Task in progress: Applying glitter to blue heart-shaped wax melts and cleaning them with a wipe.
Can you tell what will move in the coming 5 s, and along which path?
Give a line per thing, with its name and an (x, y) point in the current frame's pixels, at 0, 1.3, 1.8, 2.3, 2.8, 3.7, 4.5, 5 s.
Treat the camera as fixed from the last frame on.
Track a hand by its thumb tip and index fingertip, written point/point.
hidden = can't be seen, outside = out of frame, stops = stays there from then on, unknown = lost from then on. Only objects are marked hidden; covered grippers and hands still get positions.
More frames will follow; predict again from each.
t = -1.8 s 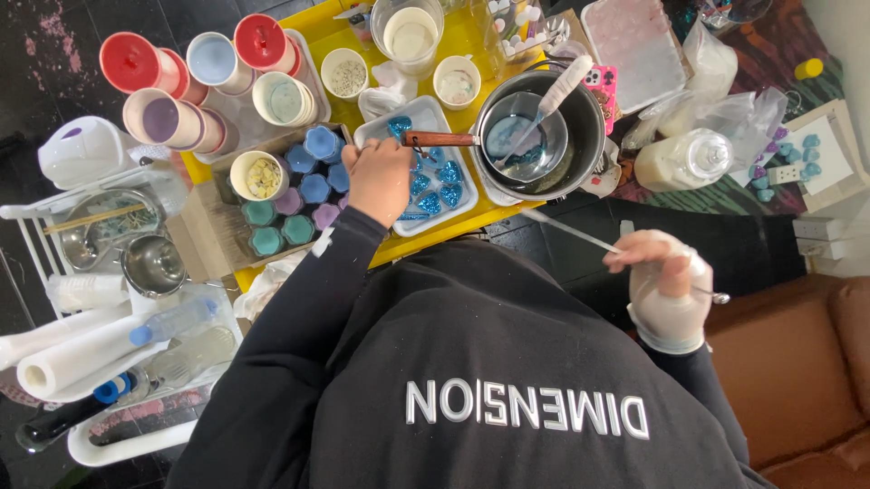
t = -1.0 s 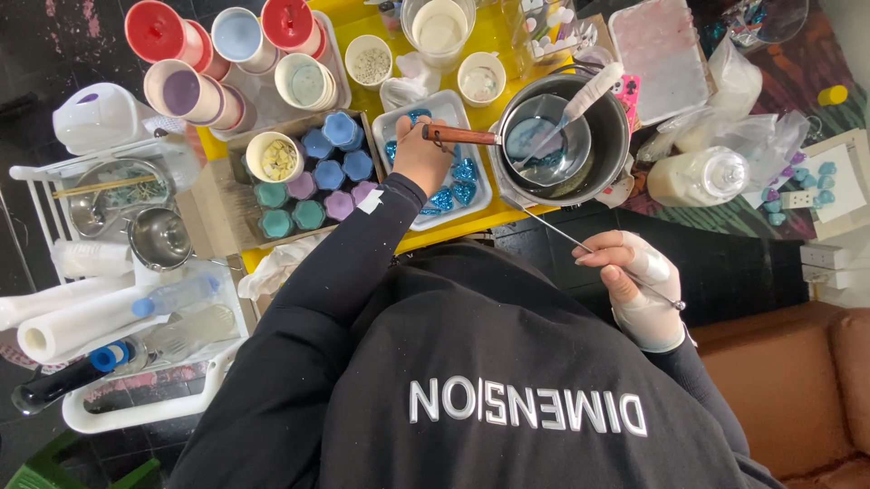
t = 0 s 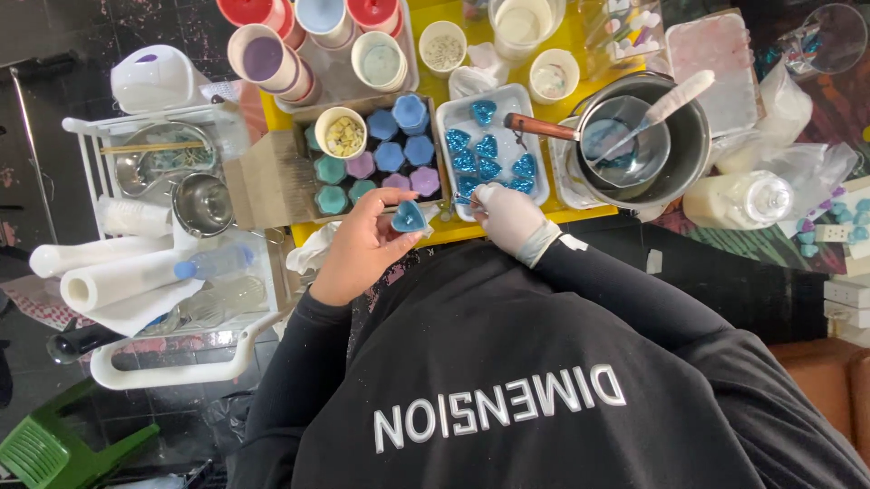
blue heart-shaped wax melt: (408, 217) (432, 207) (507, 212) (527, 211) (526, 211) (529, 212) (525, 213) (515, 210)
long thin metal spoon: hidden (532, 247) (585, 238) (644, 227) (649, 226) (658, 231) (656, 229) (636, 236)
small blue glittery scoop: (466, 198) (503, 207) (555, 212) stops
left hand: (415, 234)/(410, 198) (451, 228)/(444, 191) (521, 237)/(516, 195) (541, 238)/(538, 192) (537, 237)/(535, 193) (541, 239)/(540, 193) (537, 242)/(537, 194) (527, 240)/(527, 192)
right hand: (478, 211)/(476, 204) (500, 220)/(502, 196) (560, 229)/(554, 204) (578, 229)/(573, 199) (589, 235)/(577, 208) (593, 234)/(578, 211) (587, 236)/(576, 209) (575, 225)/(575, 189)

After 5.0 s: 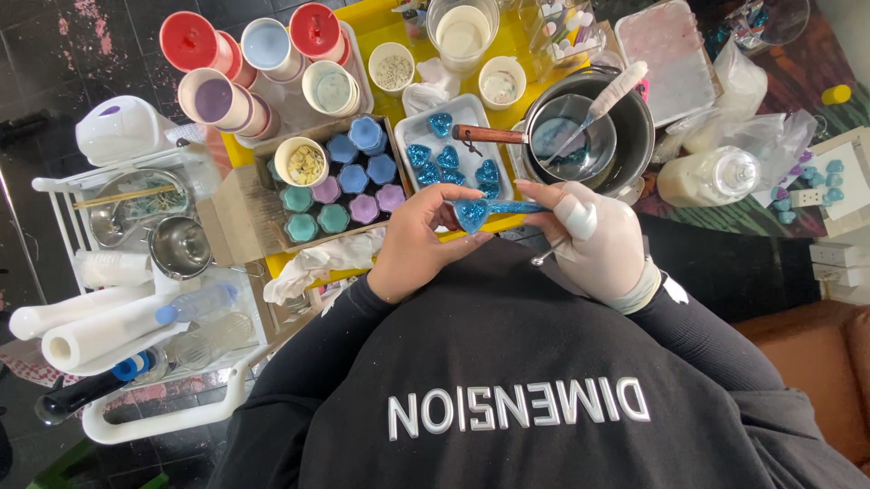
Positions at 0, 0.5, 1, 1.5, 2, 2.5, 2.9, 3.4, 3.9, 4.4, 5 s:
blue heart-shaped wax melt: (469, 215) (397, 194) (364, 216) (365, 221) (416, 203) (479, 200) (502, 189) (517, 192) (515, 196) (511, 200) (518, 205)
long thin metal spoon: (585, 228) (521, 250) (460, 220) (453, 222) (596, 198) (586, 206) (612, 214) (616, 208) (585, 216) (586, 203) (620, 188)
small blue glittery scoop: (510, 206) (482, 224) (437, 217) (435, 212) (457, 212) (457, 212) (457, 212) (457, 212) hidden hidden hidden
left hand: (485, 243)/(478, 196) (419, 217)/(402, 177) (384, 238)/(367, 199) (385, 244)/(370, 203) (433, 230)/(419, 186) (494, 220)/(469, 177) (512, 207)/(488, 172) (518, 209)/(508, 173) (513, 217)/(508, 174) (512, 224)/(509, 176) (516, 228)/(523, 176)
right hand: (527, 224)/(521, 189) (489, 231)/(490, 217) (448, 220)/(437, 217) (442, 228)/(446, 210) (598, 226)/(583, 209) (630, 232)/(581, 223) (636, 238)/(593, 237) (643, 222)/(601, 222) (614, 222)/(576, 227) (606, 216)/(567, 229) (648, 194)/(606, 199)

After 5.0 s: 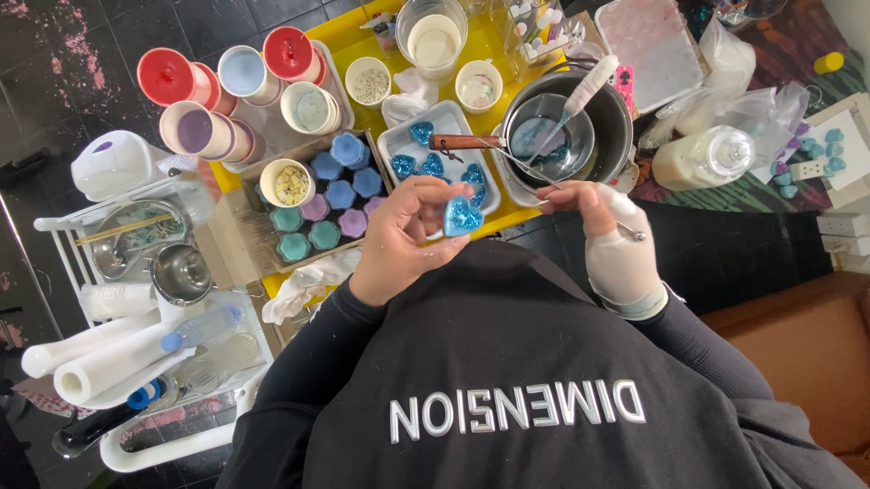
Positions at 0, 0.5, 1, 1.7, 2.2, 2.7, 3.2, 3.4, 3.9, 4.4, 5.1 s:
long thin metal spoon: (561, 190) (555, 226) (538, 232) (534, 227) (544, 220) (528, 226) (527, 220) (518, 217) (538, 216) (526, 219) (518, 216)
left hand: (462, 238)/(461, 188) (445, 226)/(466, 196) (446, 200)/(473, 180) (435, 193)/(470, 180) (436, 190)/(479, 182) stops
right hand: (586, 194)/(552, 201) (605, 250)/(569, 258) (558, 249)/(536, 253) (544, 250)/(523, 253) (551, 242)/(533, 243) (544, 242)/(526, 245) (532, 250)/(519, 250) (529, 249)/(516, 249) (543, 238)/(523, 242) (541, 239)/(524, 239) (532, 246)/(517, 244)

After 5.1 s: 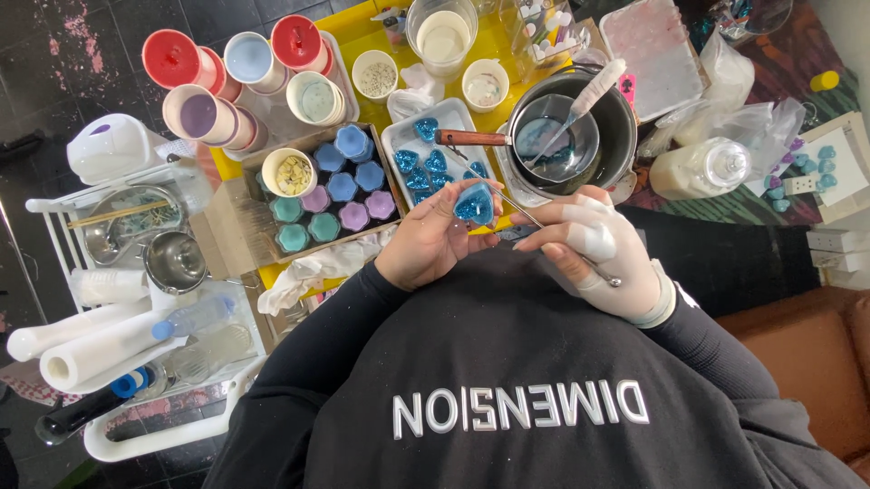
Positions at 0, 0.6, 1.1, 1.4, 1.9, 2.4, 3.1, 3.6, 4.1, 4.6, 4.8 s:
blue heart-shaped wax melt: (474, 205) (474, 203) (474, 205) (479, 211) (469, 222) (465, 200) stops
long thin metal spoon: (533, 220) (539, 220) (528, 218) (590, 177) (567, 196) (556, 201) (526, 215) (531, 206) (532, 207) (540, 210) (543, 211)
left hand: (449, 186)/(494, 185) (449, 185)/(494, 184) (447, 186)/(492, 185) (449, 203)/(486, 183) (471, 244)/(461, 209) (466, 212)/(470, 176) (470, 213)/(466, 170) (469, 221)/(466, 168) (476, 227)/(468, 176) (481, 214)/(464, 180) (479, 207)/(456, 183)
right hand: (546, 251)/(530, 248) (553, 236)/(536, 235) (541, 249)/(524, 242) (613, 208)/(584, 205) (596, 224)/(567, 224) (570, 221)/(548, 224) (539, 239)/(518, 237) (546, 225)/(521, 226) (549, 224)/(523, 227) (562, 223)/(536, 216) (552, 232)/(526, 229)

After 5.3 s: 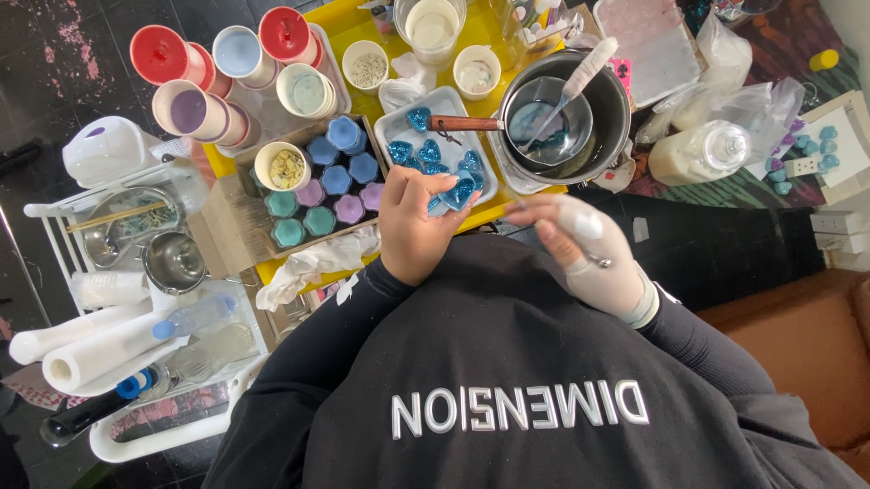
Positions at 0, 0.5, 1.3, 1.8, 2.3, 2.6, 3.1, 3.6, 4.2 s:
long thin metal spoon: (531, 212) (525, 210) (532, 202) (534, 205) (526, 214) (560, 184) (558, 192) (558, 199) (537, 201)
left hand: (473, 196)/(446, 182) (471, 194)/(445, 183) (470, 196)/(451, 183) (471, 196)/(450, 182) (476, 195)/(448, 182) (486, 205)/(445, 183) (484, 226)/(472, 167) (473, 206)/(463, 152) (478, 197)/(446, 172)
right hand: (546, 219)/(522, 215) (538, 225)/(516, 220) (534, 222)/(514, 214) (538, 220)/(516, 214) (529, 225)/(511, 214) (572, 203)/(548, 187) (576, 213)/(549, 202) (573, 214)/(546, 206) (539, 222)/(522, 211)

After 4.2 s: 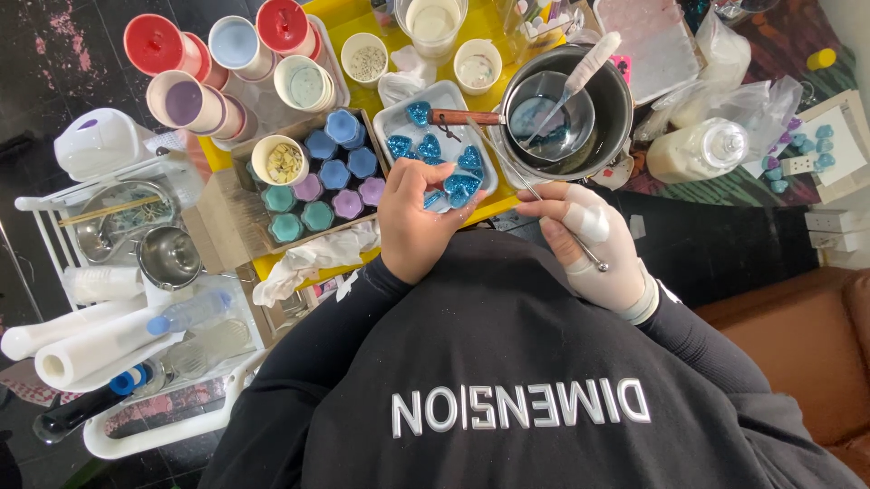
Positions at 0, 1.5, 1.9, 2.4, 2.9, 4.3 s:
blue heart-shaped wax melt: (461, 189) (461, 192) (463, 195) (464, 201) (461, 196) (479, 189)
long thin metal spoon: (540, 200) (520, 210) (524, 206) (520, 212) (542, 184) (531, 162)
left hand: (480, 195)/(447, 170) (482, 195)/(444, 176) (475, 210)/(454, 178) (475, 219)/(454, 183) (488, 202)/(450, 183) (507, 204)/(476, 169)
right hand: (542, 221)/(525, 210) (525, 232)/(507, 221) (536, 211)/(517, 199) (531, 220)/(507, 218) (552, 202)/(531, 192) (505, 208)/(524, 196)

